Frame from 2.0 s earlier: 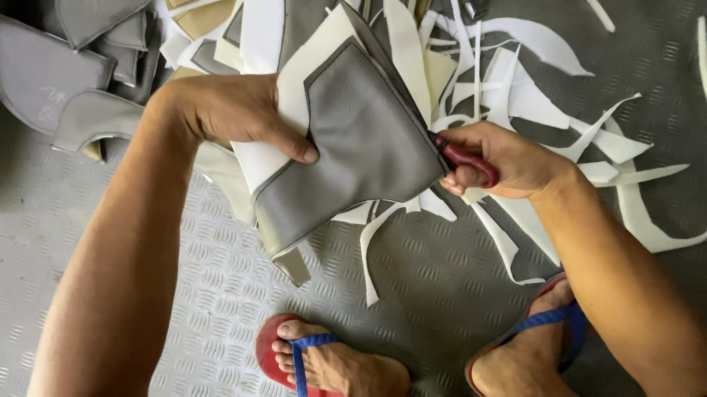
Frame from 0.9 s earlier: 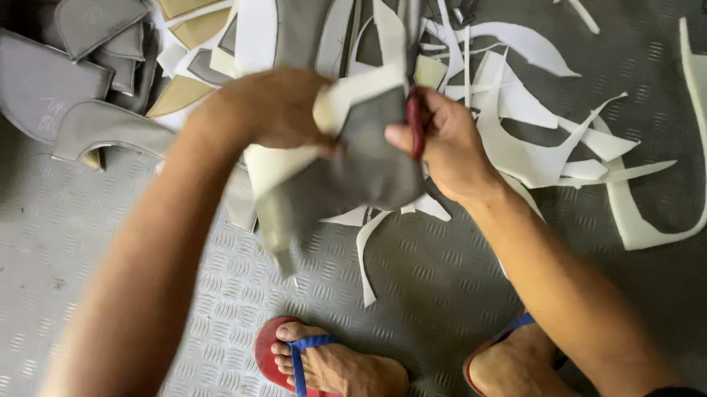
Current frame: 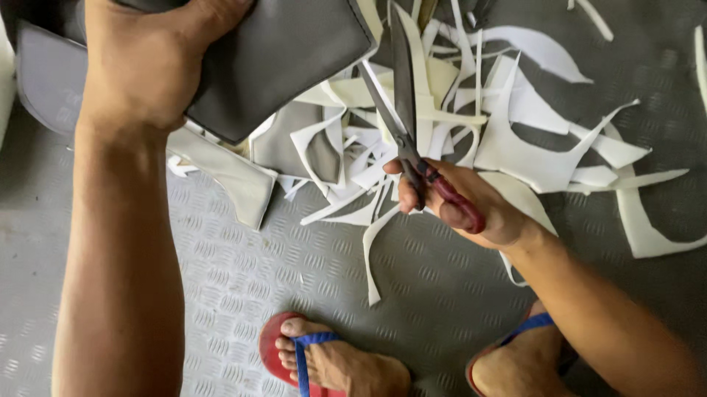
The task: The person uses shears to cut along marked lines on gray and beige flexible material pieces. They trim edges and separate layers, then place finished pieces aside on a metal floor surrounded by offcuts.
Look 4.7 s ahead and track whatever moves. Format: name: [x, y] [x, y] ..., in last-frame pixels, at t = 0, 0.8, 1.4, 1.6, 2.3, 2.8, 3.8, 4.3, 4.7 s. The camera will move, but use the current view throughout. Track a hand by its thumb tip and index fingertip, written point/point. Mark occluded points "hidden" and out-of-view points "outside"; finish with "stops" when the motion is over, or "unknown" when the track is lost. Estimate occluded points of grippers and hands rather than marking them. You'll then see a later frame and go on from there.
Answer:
red-handled shears: [409, 149] [423, 133] [428, 138] [432, 140] [426, 138] [431, 184] [439, 235] [418, 188] [424, 203]
gray hourglass-shaped padded panel: [328, 110] [303, 64] [297, 92] [300, 100] [321, 100] [325, 101] [359, 122] [352, 139] [362, 137]
right hand: [440, 212]/[388, 168] [438, 196]/[414, 166] [462, 201]/[426, 171] [469, 206]/[432, 169] [455, 206]/[424, 175] [434, 218]/[412, 191] [419, 220]/[413, 208] [410, 227]/[391, 199] [416, 215]/[390, 189]

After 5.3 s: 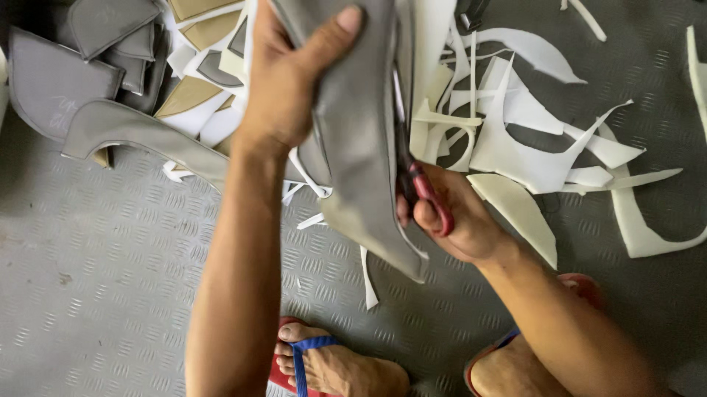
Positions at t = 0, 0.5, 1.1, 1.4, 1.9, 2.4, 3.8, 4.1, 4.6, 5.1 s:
red-handled shears: [409, 154] [421, 139] [421, 137] [427, 125] [430, 117] [428, 107] [474, 104] [420, 56] [410, 21] [412, 33]
gray hourglass-shaped padded panel: [359, 121] [379, 113] [379, 114] [396, 122] [395, 129] [351, 87] [167, 53] [149, 65] stops
left hand: [348, 25]/outside [375, 74]/[342, 37] [354, 75]/[339, 46] [370, 90]/[361, 67] [369, 100]/[361, 76] [333, 98]/[328, 66] [58, 40]/outside [255, 42]/[204, 6] [327, 103]/[297, 77] [301, 99]/[285, 82]
right hand: [424, 212]/[399, 197] [429, 185]/[401, 177] [424, 180]/[422, 183] [430, 160]/[409, 164] [434, 166]/[417, 171] [464, 168]/[413, 145] [462, 150]/[444, 141] [438, 57]/[401, 82] [411, 3]/[386, 33] [398, 50]/[401, 52]

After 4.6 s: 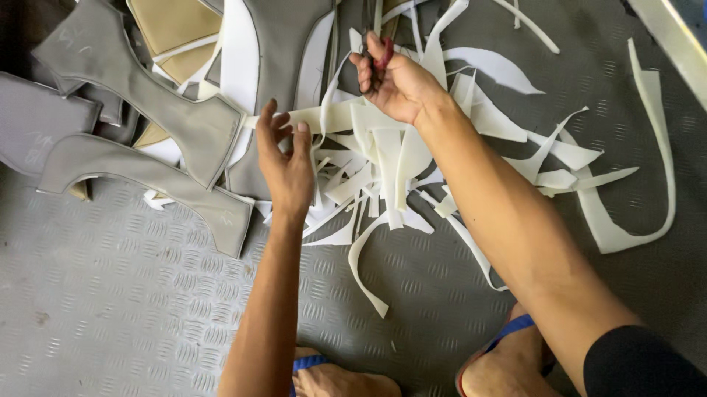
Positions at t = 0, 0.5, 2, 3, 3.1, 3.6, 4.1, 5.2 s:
red-handled shears: [376, 46] [378, 56] [379, 189] [386, 196] [388, 198] [403, 227] [411, 243] hidden
gray curved padded panel: hidden hidden [265, 127] [288, 117] [295, 120] [291, 132] [316, 147] [325, 174]
left hand: [301, 126]/[271, 103] [275, 123]/[260, 107] [264, 81]/[231, 30] [289, 81]/[236, 16] [293, 85]/[236, 16] [259, 100]/[191, 10] [305, 129]/[246, 37] [262, 89]/[238, 57]
right hand: [374, 31]/[355, 57] [367, 73]/[369, 74] [413, 240]/[379, 215] [393, 234]/[367, 203] [390, 234]/[365, 202] [386, 243]/[383, 233] [388, 242]/[385, 223] [385, 236]/[380, 228]

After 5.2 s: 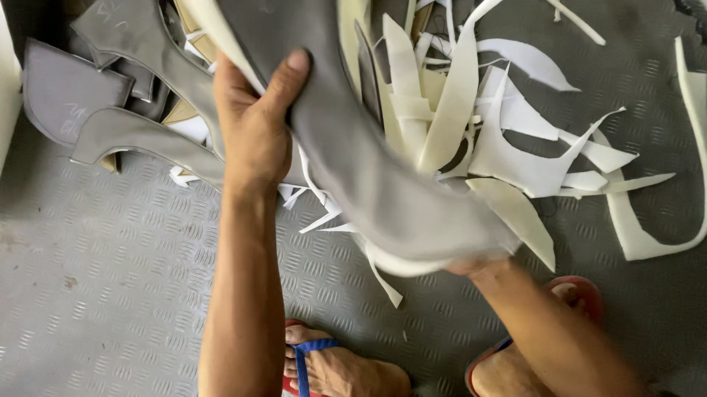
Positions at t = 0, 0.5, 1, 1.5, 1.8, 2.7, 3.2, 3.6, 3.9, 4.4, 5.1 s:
red-handled shears: hidden hidden hidden hidden hidden [378, 30] [395, 144] [396, 143] [412, 133] [417, 169] [415, 173]
gray curved padded panel: [353, 154] [366, 178] [392, 184] [389, 169] [399, 159] [393, 172] [312, 141] [322, 151] [310, 144] [261, 113] [277, 120]
left hand: [299, 63]/[276, 31] [318, 94]/[294, 61] [342, 107]/[321, 79] [322, 92]/[311, 68] [335, 103]/[321, 81] [326, 121]/[325, 106] [291, 128]/[294, 107] [298, 123]/[301, 102] [297, 138]/[303, 123] [251, 96]/[260, 77] [266, 105]/[272, 85]
right hand: [410, 220]/[405, 212] [416, 192]/[405, 186] [429, 202]/[412, 196] [416, 186]/[394, 181] [412, 181]/[377, 179] [467, 205]/[395, 186] [433, 204]/[380, 174] [413, 207]/[383, 177] [416, 193]/[395, 169] [468, 231]/[408, 190] [456, 242]/[417, 208]

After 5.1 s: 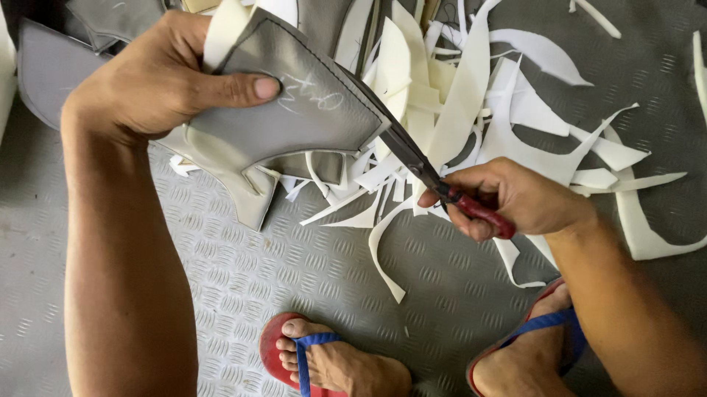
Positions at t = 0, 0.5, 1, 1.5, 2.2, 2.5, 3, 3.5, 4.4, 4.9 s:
red-handled shears: [423, 168] [429, 148] [503, 60] [402, 171] [398, 165] [399, 166] [407, 170] [402, 168] [405, 152] [414, 136]
gray curved padded panel: [282, 110] [320, 148] [375, 104] [274, 70] [291, 78] [293, 76] [321, 89] [325, 95] [353, 82] [361, 87]
left hand: [270, 93]/[277, 73] [324, 148]/[335, 122] [366, 149]/[357, 153] [304, 67]/[286, 29] [317, 71]/[302, 21] [317, 73]/[303, 25] [346, 106]/[345, 57] [292, 42]/[305, 6] [365, 97]/[326, 5] [373, 130]/[354, 33]
right hand: [465, 240]/[423, 204] [445, 208]/[410, 173] [444, 111]/[452, 88] [430, 235]/[387, 193] [420, 233]/[388, 192] [418, 239]/[392, 200] [420, 234]/[409, 217] [419, 234]/[398, 206] [432, 219]/[390, 188] [447, 207]/[396, 178]

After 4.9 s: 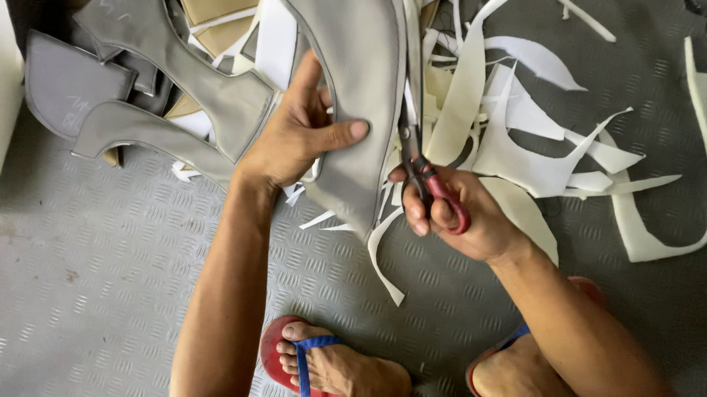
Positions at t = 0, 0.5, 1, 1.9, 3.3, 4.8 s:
red-handled shears: [410, 141] [398, 159] [405, 167] [406, 168] [443, 183] [453, 75]
gray curved padded panel: [359, 94] [338, 83] [325, 94] [327, 104] [282, 154] hidden
left hand: [370, 136]/[352, 42] [335, 50]/[320, 4] [335, 93]/[338, 32] [342, 115]/[347, 24] [309, 173]/[364, 83] [250, 102]/[238, 49]
right hand: [442, 210]/[393, 182] [425, 231]/[386, 198] [456, 238]/[399, 212] [455, 235]/[394, 206] [500, 256]/[443, 216] [444, 78]/[442, 85]

